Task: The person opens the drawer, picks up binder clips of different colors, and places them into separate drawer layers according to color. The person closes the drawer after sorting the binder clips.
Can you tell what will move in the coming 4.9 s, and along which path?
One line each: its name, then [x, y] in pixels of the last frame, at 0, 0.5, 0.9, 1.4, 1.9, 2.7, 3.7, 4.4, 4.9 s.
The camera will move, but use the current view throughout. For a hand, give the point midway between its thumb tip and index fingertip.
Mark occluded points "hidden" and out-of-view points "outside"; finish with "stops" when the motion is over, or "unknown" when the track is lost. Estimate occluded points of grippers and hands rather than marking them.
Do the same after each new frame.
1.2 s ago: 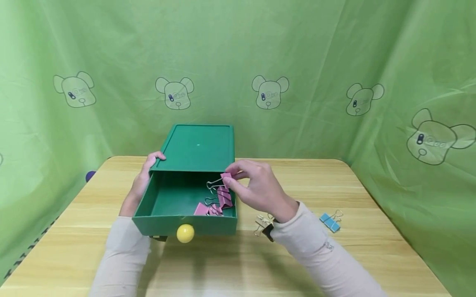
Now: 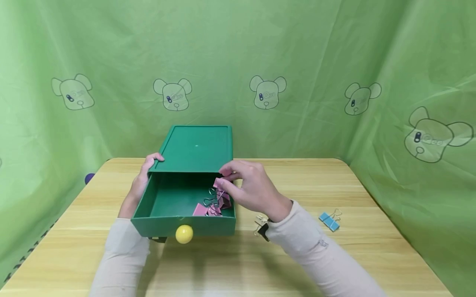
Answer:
pink binder clip: [219, 184] [226, 196] [226, 196] [226, 196] [226, 196] [226, 196] hidden hidden hidden
green drawer with yellow knob: [186, 207] [186, 207] [186, 207] [186, 207] [186, 207] [189, 199] [194, 182] stops
left hand: [170, 157] [170, 157] [171, 157] [171, 156] [163, 163] [164, 175] [176, 172] [181, 176] [181, 175]
right hand: [230, 179] [232, 178] [239, 174] [239, 184] [243, 187] [239, 184] [239, 173] [219, 204] [204, 215]

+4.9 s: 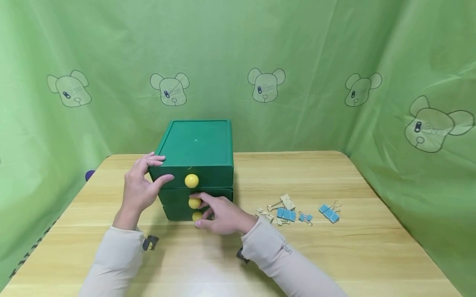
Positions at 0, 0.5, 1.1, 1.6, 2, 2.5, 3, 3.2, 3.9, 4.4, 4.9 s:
green drawer with yellow knob: [196, 199] [193, 209] [192, 222] stops
right hand: [204, 210] [203, 233] [201, 255] [204, 258] [222, 252] [258, 199] [270, 203] [272, 206] [271, 220] [270, 214] [269, 210]

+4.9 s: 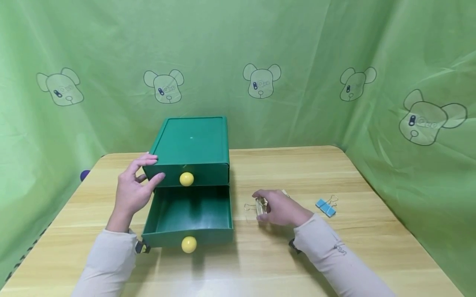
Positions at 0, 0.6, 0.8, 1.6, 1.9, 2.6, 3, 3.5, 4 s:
pale yellow binder clip: [260, 207] [259, 204] [259, 203] [257, 199] [256, 197] [253, 194] [249, 194] [244, 194] [237, 193]
right hand: [266, 206] [265, 204] [265, 203] [263, 198] [261, 196] [258, 194] [254, 194] [250, 194] [243, 195]

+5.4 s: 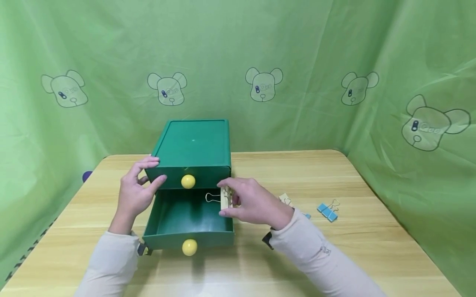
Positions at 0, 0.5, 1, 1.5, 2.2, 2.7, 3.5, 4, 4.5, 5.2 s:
pale yellow binder clip: [225, 199] [223, 202] [222, 202] [220, 223] stops
pale yellow binder clip: [285, 200] [285, 200] [285, 200] [285, 200] hidden hidden [285, 201] [284, 201] [286, 195] [285, 187]
right hand: [230, 199] [227, 202] [227, 202] [234, 198] [260, 194] [276, 188] [300, 198] [296, 200] [297, 193] [295, 185]

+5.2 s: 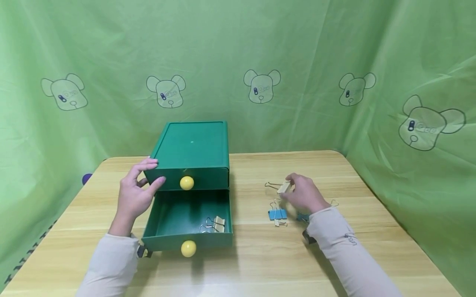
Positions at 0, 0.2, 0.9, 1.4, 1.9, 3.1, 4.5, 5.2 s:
pale yellow binder clip: [284, 188] [284, 186] [281, 183] [278, 184] [273, 184] [264, 185] [251, 194] [245, 198]
right hand: [294, 186] [294, 184] [291, 182] [287, 182] [283, 182] [273, 183] [260, 194] [253, 198]

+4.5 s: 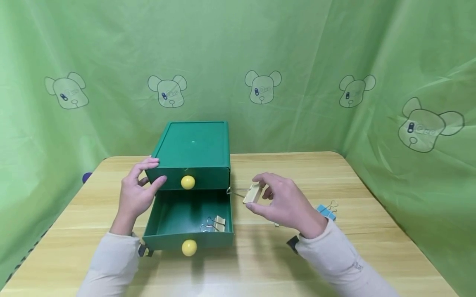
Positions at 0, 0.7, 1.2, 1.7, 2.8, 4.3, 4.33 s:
pale yellow binder clip: [252, 194] [246, 197] [240, 200] [233, 203] [223, 204] [214, 212] [214, 212]
right hand: [261, 194] [254, 197] [250, 199] [246, 206] [238, 212] [242, 204] [243, 204]

